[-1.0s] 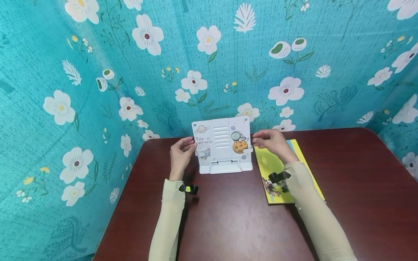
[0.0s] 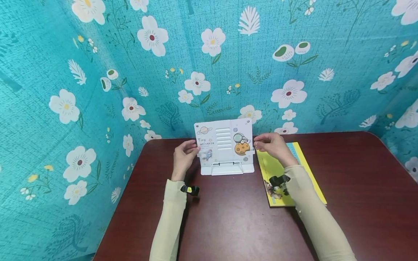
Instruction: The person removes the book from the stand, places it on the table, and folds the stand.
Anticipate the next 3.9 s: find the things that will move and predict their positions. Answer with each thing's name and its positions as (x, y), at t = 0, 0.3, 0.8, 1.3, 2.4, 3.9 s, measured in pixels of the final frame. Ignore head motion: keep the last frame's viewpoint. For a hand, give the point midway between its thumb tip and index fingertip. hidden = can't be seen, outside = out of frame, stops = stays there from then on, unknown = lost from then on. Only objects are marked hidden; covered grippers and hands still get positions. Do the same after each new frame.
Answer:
white folding book stand with space cartoons: (225, 146) (225, 146) (225, 146) (225, 146) (225, 148) (224, 157)
left hand: (201, 145) (201, 145) (202, 146) (202, 146) (202, 147) (204, 170)

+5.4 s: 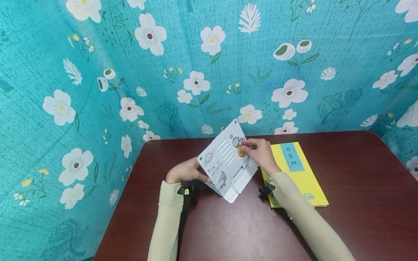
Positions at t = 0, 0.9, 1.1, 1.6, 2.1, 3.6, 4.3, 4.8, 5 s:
left hand: (219, 173) (232, 176) (234, 176) (238, 173) (240, 169) (230, 164) stops
right hand: (246, 145) (240, 149) (240, 150) (239, 151) (238, 151) (239, 163) (240, 170) (239, 174) (238, 175)

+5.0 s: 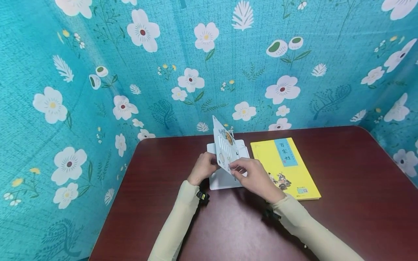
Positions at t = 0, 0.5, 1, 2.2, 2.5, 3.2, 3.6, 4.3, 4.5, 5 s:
left hand: (225, 164) (224, 165) (225, 165) (225, 169) (225, 169) (226, 167) (226, 160) (219, 143) (217, 141) (212, 140)

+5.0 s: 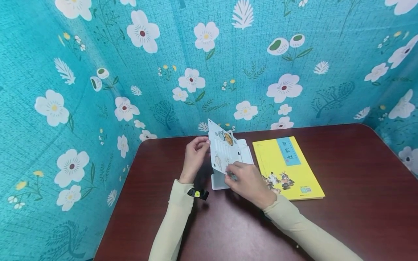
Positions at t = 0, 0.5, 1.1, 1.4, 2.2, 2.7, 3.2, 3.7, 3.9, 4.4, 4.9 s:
white folding book stand with space cartoons: (225, 152) (224, 153) (222, 155) (220, 156) (220, 160) stops
left hand: (213, 140) (210, 142) (204, 146) (202, 149) (197, 156) (196, 163) (197, 166) stops
right hand: (231, 175) (227, 177) (224, 180) (224, 181) (223, 185) (221, 191) (225, 187) (233, 184) stops

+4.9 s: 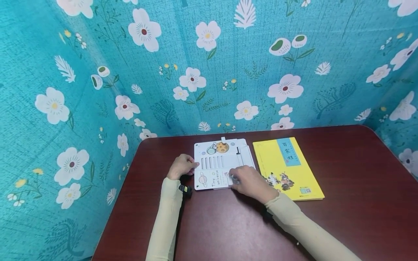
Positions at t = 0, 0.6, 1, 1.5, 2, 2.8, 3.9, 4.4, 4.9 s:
right hand: (234, 183) (234, 176) (232, 155) (229, 142) (230, 134) (226, 137) (227, 137) (233, 142) (239, 153)

